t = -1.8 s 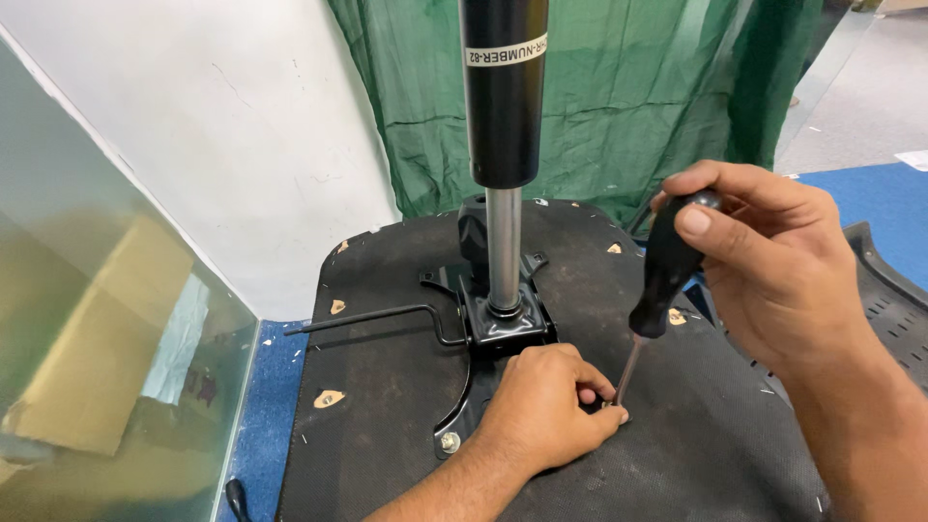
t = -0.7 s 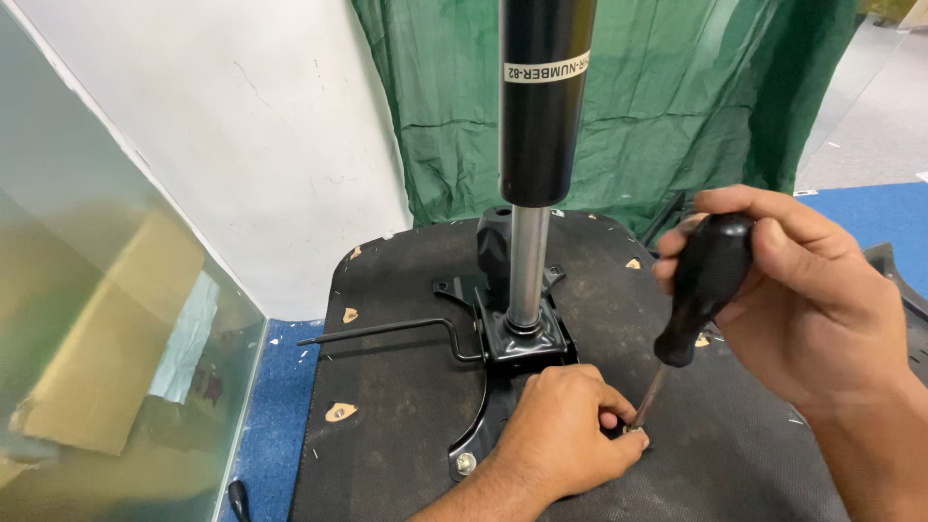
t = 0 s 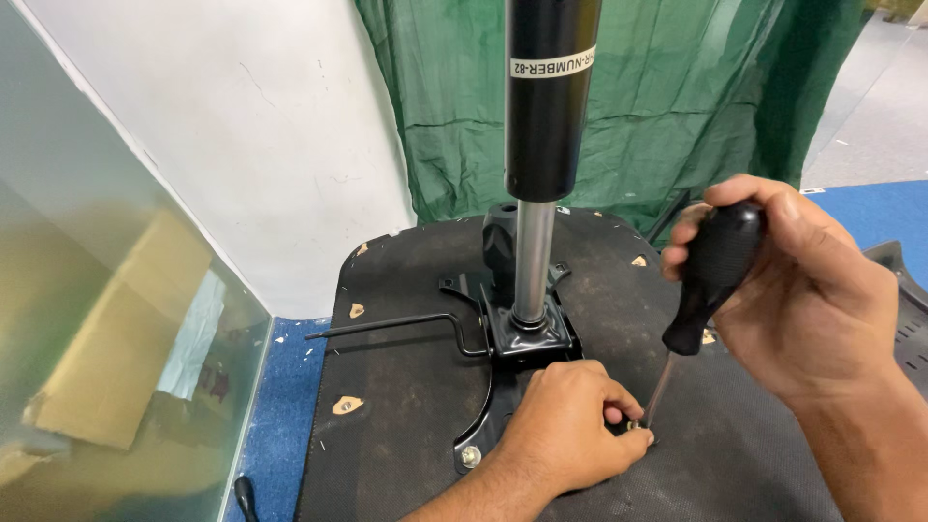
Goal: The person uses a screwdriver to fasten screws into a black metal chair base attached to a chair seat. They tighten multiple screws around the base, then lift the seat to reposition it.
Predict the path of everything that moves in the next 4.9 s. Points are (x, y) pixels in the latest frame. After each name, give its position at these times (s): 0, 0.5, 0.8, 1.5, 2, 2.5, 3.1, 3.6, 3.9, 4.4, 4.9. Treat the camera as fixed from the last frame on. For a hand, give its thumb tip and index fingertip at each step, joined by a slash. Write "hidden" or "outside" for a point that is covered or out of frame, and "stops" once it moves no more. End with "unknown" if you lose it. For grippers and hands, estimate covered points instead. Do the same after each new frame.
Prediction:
right hand: (784, 198)/(718, 205) (774, 205)/(706, 203) (755, 217)/(716, 190) (767, 216)/(737, 195) (780, 206)/(728, 204) (756, 227)/(712, 209) (758, 224)/(708, 210) (783, 208)/(726, 207) (800, 198)/(733, 205) (792, 197)/(730, 200) (804, 209)/(741, 213)

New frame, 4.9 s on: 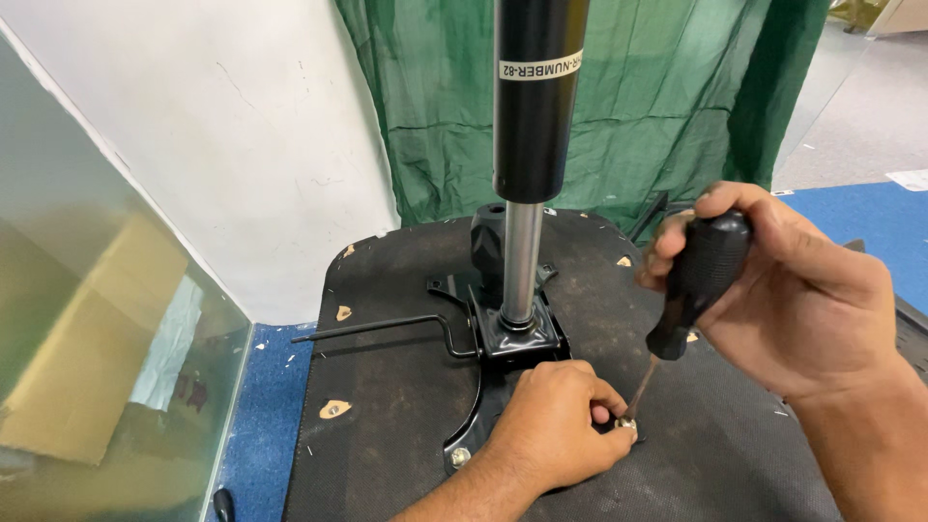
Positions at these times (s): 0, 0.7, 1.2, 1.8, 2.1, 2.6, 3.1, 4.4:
right hand: (772, 209)/(714, 213) (723, 206)/(694, 196) (704, 215)/(689, 199) (706, 219)/(692, 191) (773, 204)/(711, 206) (756, 194)/(695, 198) (729, 229)/(690, 211) (779, 179)/(716, 202)

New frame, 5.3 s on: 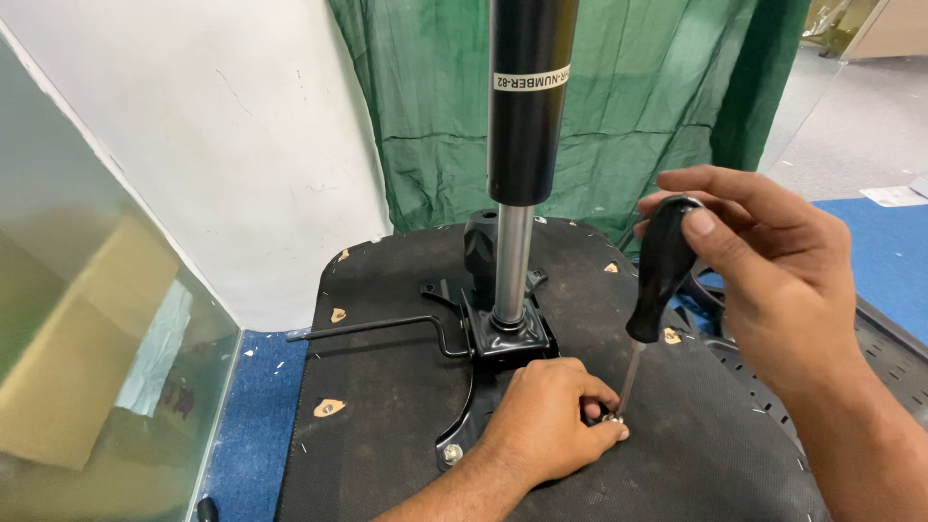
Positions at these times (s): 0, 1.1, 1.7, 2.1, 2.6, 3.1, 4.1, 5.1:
large black-handled flathead screwdriver: (650, 306) (673, 306) (691, 293) (724, 311) (680, 396) (667, 404) (701, 437) (722, 468)
metal screw with washer: (615, 419) (616, 416) (615, 414) (614, 419) (619, 419) (617, 425) (607, 401) (621, 397)
left hand: (622, 434)/(612, 409) (619, 433)/(621, 409) (630, 433)/(613, 412) (636, 448)/(608, 403) (627, 439)/(604, 415) (618, 429)/(630, 415) (608, 410)/(612, 392) (618, 412)/(616, 389)
right hand: (685, 224)/(668, 184) (759, 197)/(695, 195) (762, 202)/(743, 166) (784, 214)/(779, 192) (691, 292)/(679, 288) (671, 302)/(657, 301) (616, 437)/(625, 403) (624, 398)/(625, 391)

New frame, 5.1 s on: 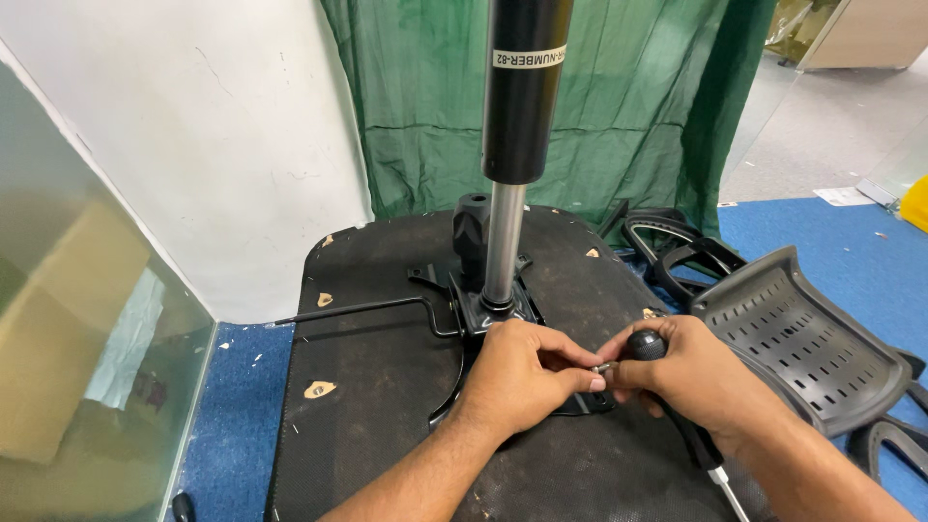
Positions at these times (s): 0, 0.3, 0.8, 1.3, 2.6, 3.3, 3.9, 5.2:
large black-handled flathead screwdriver: (693, 432) (686, 436) (684, 429) (678, 438) (663, 436) (539, 357) (513, 390) (505, 409)
metal screw with washer: (602, 370) (601, 360) (588, 357) (553, 321) (268, 361) hidden hidden hidden
left hand: (600, 383)/(597, 361) (598, 377)/(598, 356) (595, 379)/(595, 338) (563, 329)/(557, 308) (261, 379)/(253, 362) (449, 432)/(426, 428) (440, 433)/(430, 428) (429, 442)/(432, 422)
right hand: (604, 371)/(605, 365) (601, 359)/(596, 352) (591, 359)/(594, 337) (604, 351)/(585, 326) (590, 358)/(574, 341) (502, 246)/(506, 226) (516, 300)/(517, 269) (495, 319)/(492, 306)

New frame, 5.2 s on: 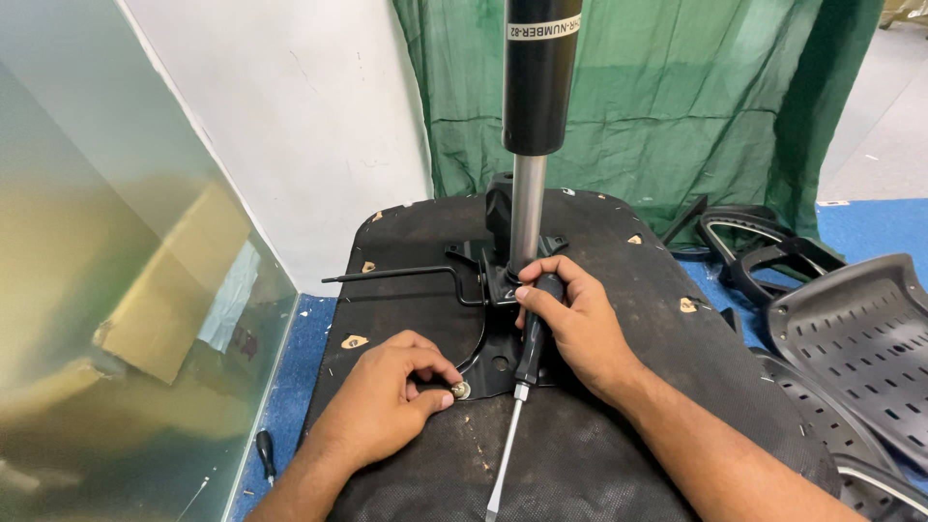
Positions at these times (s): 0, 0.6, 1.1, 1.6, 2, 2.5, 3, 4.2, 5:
left hand: (450, 397)/(456, 381) (453, 393)/(462, 384) (450, 408)/(452, 384) (457, 408)/(453, 389) (473, 406)/(449, 398) (469, 396)/(444, 377) (471, 387)/(448, 375) (210, 466)/(210, 475) (461, 288)/(449, 268)

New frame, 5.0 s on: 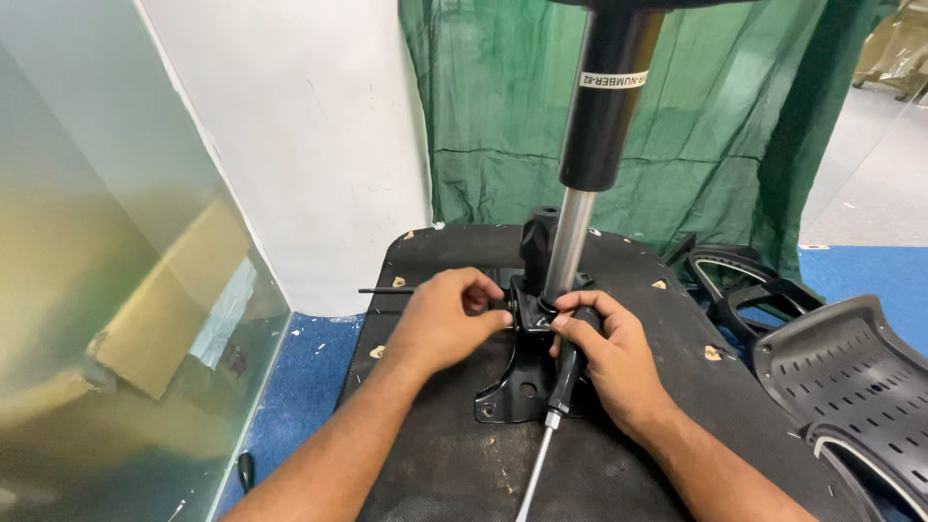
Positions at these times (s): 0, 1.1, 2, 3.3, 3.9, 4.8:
large black-handled flathead screwdriver: (558, 403) (686, 440) (699, 454) (413, 326) (282, 474) hidden
left hand: (506, 319)/(493, 298) (518, 367)/(522, 319) (528, 355)/(511, 296) (388, 354)/(378, 355) (277, 477)/(292, 495) (566, 366)/(545, 303)
right hand: (559, 321)/(556, 306) (591, 371)/(611, 362) (602, 376)/(609, 364) (544, 303)/(548, 292) (542, 309)/(551, 294) (557, 290)/(555, 292)

